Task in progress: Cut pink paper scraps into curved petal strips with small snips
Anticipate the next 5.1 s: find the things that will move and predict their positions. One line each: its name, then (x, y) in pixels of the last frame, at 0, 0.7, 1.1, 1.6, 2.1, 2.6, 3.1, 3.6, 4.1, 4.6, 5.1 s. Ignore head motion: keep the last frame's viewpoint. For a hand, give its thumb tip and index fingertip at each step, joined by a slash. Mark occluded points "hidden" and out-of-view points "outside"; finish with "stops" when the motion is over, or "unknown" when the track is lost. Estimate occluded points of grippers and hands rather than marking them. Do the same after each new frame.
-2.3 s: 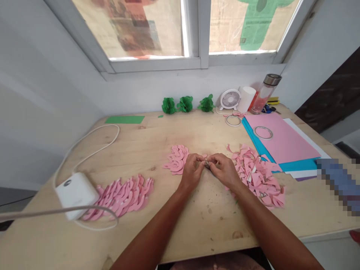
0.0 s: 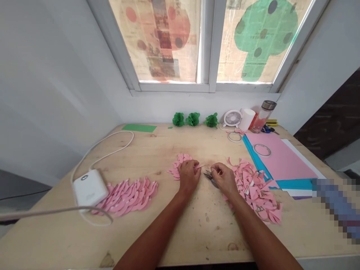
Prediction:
curved pink paper strip: (200, 166) (204, 168) (203, 170) (199, 173) (196, 177) (196, 179) (195, 179) (196, 179) (197, 179) (196, 178) (202, 180)
left hand: (198, 169)/(199, 167) (208, 171)/(204, 161) (199, 167)/(198, 161) (195, 165)/(196, 163) (196, 167)/(197, 164) (198, 169)/(198, 166) (199, 171)/(200, 166) (200, 171)/(201, 167) (200, 171)/(201, 168) (197, 169)/(199, 166) (206, 177)/(204, 172)
right hand: (213, 170)/(211, 172) (213, 167)/(216, 156) (212, 169)/(214, 157) (209, 171)/(210, 159) (206, 175)/(205, 164) (204, 177)/(201, 169) (204, 177)/(201, 170) (204, 176)/(202, 170) (204, 176)/(202, 171) (205, 177)/(201, 170) (209, 172)/(208, 163)

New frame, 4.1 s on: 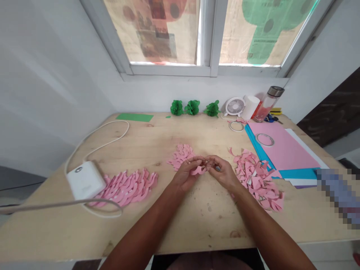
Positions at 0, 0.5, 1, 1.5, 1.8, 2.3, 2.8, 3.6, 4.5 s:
curved pink paper strip: (198, 170) (197, 169) (204, 171) (208, 168) (204, 167) (203, 167) (204, 164) stops
left hand: (203, 162)/(203, 159) (199, 160)/(200, 158) (208, 168)/(206, 163) (211, 167)/(206, 160) (207, 164)/(203, 160) (205, 163)/(205, 162) (204, 165)/(206, 165) stops
right hand: (207, 168)/(204, 162) (207, 169)/(203, 161) (211, 163)/(210, 154) (210, 164)/(210, 153) (213, 160)/(212, 155) (209, 163)/(205, 162) (209, 164)/(206, 164) (210, 164)/(208, 165) (212, 162)/(209, 162)

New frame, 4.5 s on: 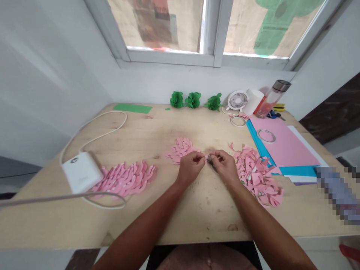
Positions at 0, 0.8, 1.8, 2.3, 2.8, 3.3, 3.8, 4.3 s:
curved pink paper strip: (206, 159) (208, 159) (199, 165) (204, 156) (199, 166) stops
left hand: (203, 159)/(206, 161) (210, 164)/(210, 150) (205, 156)/(210, 154) (209, 159)/(214, 153) (203, 155)/(211, 154) stops

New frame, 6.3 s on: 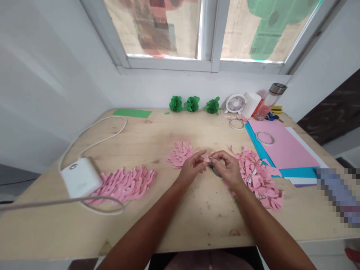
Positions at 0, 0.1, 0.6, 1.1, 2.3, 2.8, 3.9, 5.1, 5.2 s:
left hand: (208, 164)/(208, 152) (206, 161)/(207, 155) (206, 165)/(204, 169) (204, 162)/(203, 165) stops
right hand: (213, 160)/(212, 161) (213, 160)/(212, 160) (213, 160)/(212, 159) (212, 160)/(211, 162) (211, 166)/(209, 167) stops

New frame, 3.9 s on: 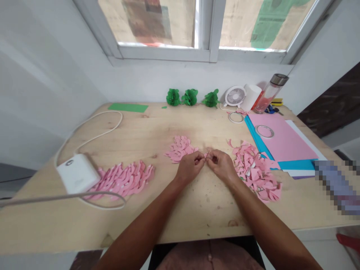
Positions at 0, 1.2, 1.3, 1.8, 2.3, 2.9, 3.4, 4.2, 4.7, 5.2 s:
small dark snips: hidden hidden hidden (215, 164) (215, 164) (212, 160) (212, 159) (213, 154) (216, 148) (214, 149)
curved pink paper strip: (206, 156) (206, 154) (206, 154) (209, 153) (210, 152) (199, 145) stops
left hand: (203, 161)/(204, 163) (205, 158)/(203, 161) (205, 159)/(204, 161) (208, 162)/(207, 162) (208, 163)/(207, 163) (201, 154)/(199, 154) stops
right hand: (209, 160)/(208, 162) (208, 158)/(208, 160) (209, 158)/(209, 160) (211, 155)/(211, 158) (212, 152)/(213, 154) (214, 152)/(214, 155) (214, 162)/(213, 159) (215, 158)/(213, 158) (217, 149)/(217, 159) (218, 147)/(216, 161)

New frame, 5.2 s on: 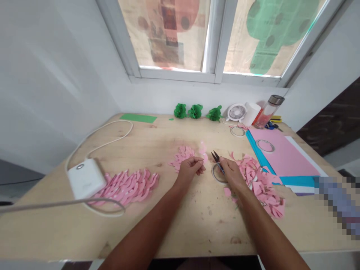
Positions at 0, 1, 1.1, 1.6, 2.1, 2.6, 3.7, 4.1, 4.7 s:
small dark snips: (218, 160) (234, 151) (236, 153) (236, 152) (238, 153) (235, 151) (234, 158) (225, 166) (224, 156)
curved pink paper strip: (203, 153) (204, 158) (203, 160) (224, 170) (220, 162) (212, 156) (205, 152) (210, 156) (207, 155)
thin tape ring: (221, 173) (221, 173) (221, 173) (225, 174) (221, 167) (219, 162) (214, 163) (208, 168) (210, 173)
left hand: (204, 162)/(203, 162) (204, 166)/(203, 159) (203, 166)/(201, 160) (219, 185)/(227, 181) (216, 179)/(222, 177) (213, 174)/(217, 169) (209, 171)/(211, 163) (214, 171)/(215, 166) (209, 166)/(207, 167)
right hand: (221, 158)/(219, 172) (236, 152)/(232, 153) (238, 151)/(233, 152) (239, 151)/(233, 152) (241, 151)/(235, 151) (231, 154)/(227, 152) (224, 159)/(223, 160) (215, 168)/(216, 171) (221, 161)/(218, 158)

